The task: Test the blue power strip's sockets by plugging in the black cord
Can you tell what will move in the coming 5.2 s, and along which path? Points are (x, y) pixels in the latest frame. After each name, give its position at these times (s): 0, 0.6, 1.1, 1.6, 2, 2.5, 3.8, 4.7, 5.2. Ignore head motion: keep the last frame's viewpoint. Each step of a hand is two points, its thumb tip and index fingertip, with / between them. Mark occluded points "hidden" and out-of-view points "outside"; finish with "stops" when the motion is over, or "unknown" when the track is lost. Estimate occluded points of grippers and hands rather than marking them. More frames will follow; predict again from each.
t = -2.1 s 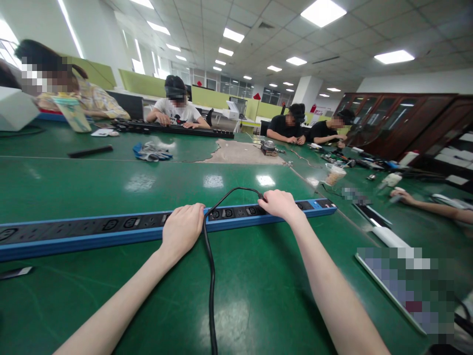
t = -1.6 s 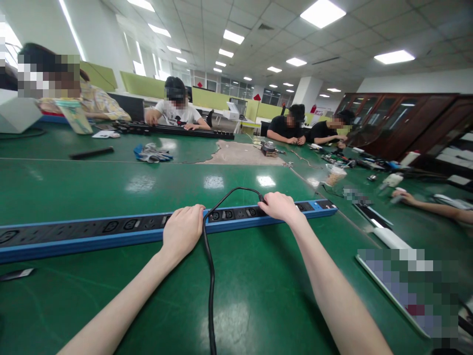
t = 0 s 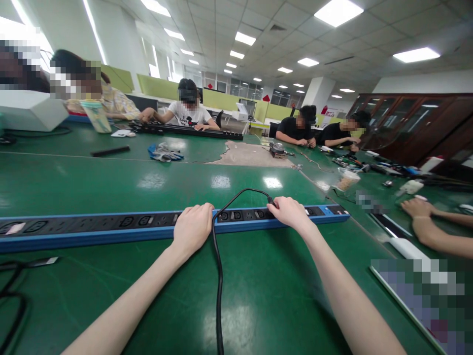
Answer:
black power cord: (220, 264) (219, 263) (220, 262) (219, 262) (219, 261) (226, 258) (264, 257) (278, 264) (278, 264)
left hand: (212, 211)/(212, 212) (213, 211)/(213, 211) (213, 211)/(213, 211) (212, 211)/(213, 212) (212, 211)/(213, 211) (213, 210)/(213, 211) (213, 212)/(213, 212) (266, 224)/(270, 210) (287, 222)/(289, 208)
right hand: (269, 204)/(276, 210) (271, 202)/(277, 209) (271, 202)/(277, 210) (271, 203)/(279, 211) (271, 204)/(278, 211) (277, 196)/(283, 205) (303, 209)/(303, 206) stops

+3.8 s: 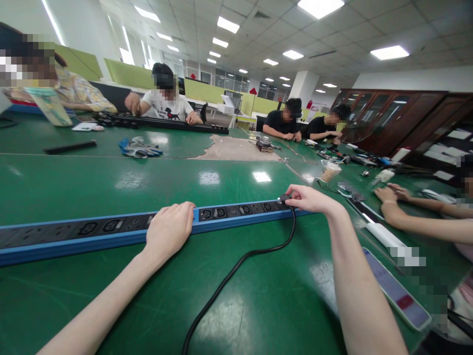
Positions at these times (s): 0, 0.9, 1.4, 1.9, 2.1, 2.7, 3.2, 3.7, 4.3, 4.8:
black power cord: (250, 253) (264, 258) stops
left hand: (192, 211)/(194, 210) (250, 219)/(254, 205) (271, 216)/(273, 202) stops
right hand: (287, 202)/(287, 199) (285, 203)/(287, 200) (284, 201)/(287, 199) (279, 201)/(284, 199) (278, 203)/(284, 202) (276, 203)/(286, 207) stops

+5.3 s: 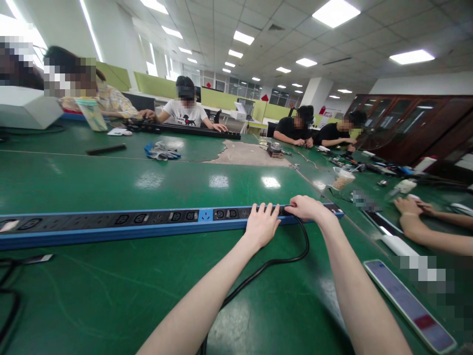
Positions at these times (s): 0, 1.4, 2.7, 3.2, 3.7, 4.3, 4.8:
black power cord: (272, 261) (306, 273) stops
right hand: (285, 208)/(294, 213) (320, 205)/(327, 207) (313, 206)/(320, 207) (310, 205)/(319, 207) (312, 206)/(320, 209) (313, 205)/(321, 209) (316, 202)/(323, 210)

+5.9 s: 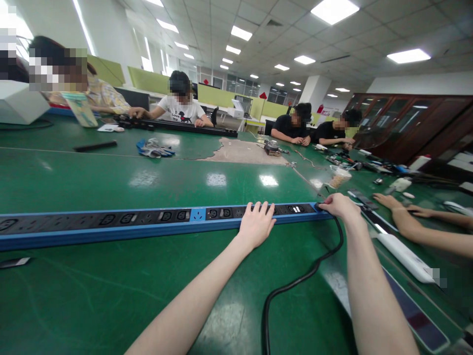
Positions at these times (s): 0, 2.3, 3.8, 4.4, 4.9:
right hand: (319, 205)/(325, 205) (396, 265)/(392, 265) (319, 206)/(326, 207) stops

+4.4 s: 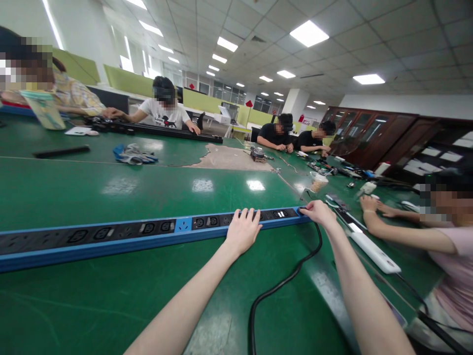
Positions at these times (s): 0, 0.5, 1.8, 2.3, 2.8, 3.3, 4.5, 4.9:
black power cord: (296, 270) (295, 270) (313, 268) (268, 264) (259, 262) (272, 260) (283, 265) (287, 265)
left hand: (262, 224)/(261, 211) (260, 226)/(269, 213) (272, 226)/(283, 213) (284, 226)/(285, 218) (292, 210)/(295, 216) (294, 222)/(288, 227) (272, 223)/(270, 208) (272, 223)/(270, 208)
right hand: (301, 209)/(308, 210) (302, 210)/(307, 211) (319, 200)/(325, 202) (308, 196)/(308, 196) (308, 199)/(305, 198) (311, 194)/(315, 194) (307, 202)/(313, 203) (307, 204)/(311, 205)

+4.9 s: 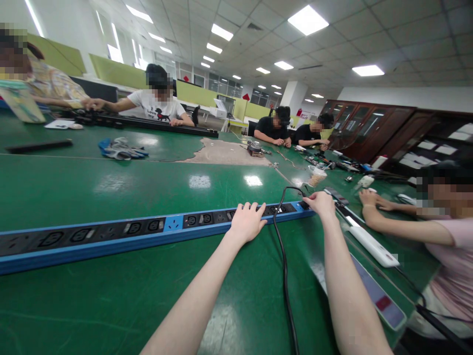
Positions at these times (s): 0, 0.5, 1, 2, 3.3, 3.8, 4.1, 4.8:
right hand: (305, 199)/(309, 200) (304, 200)/(306, 200) (305, 201)/(308, 201) (304, 201)/(308, 202) (303, 198)/(310, 200) (304, 198)/(311, 199) (304, 198)/(311, 199) (318, 195)/(322, 196)

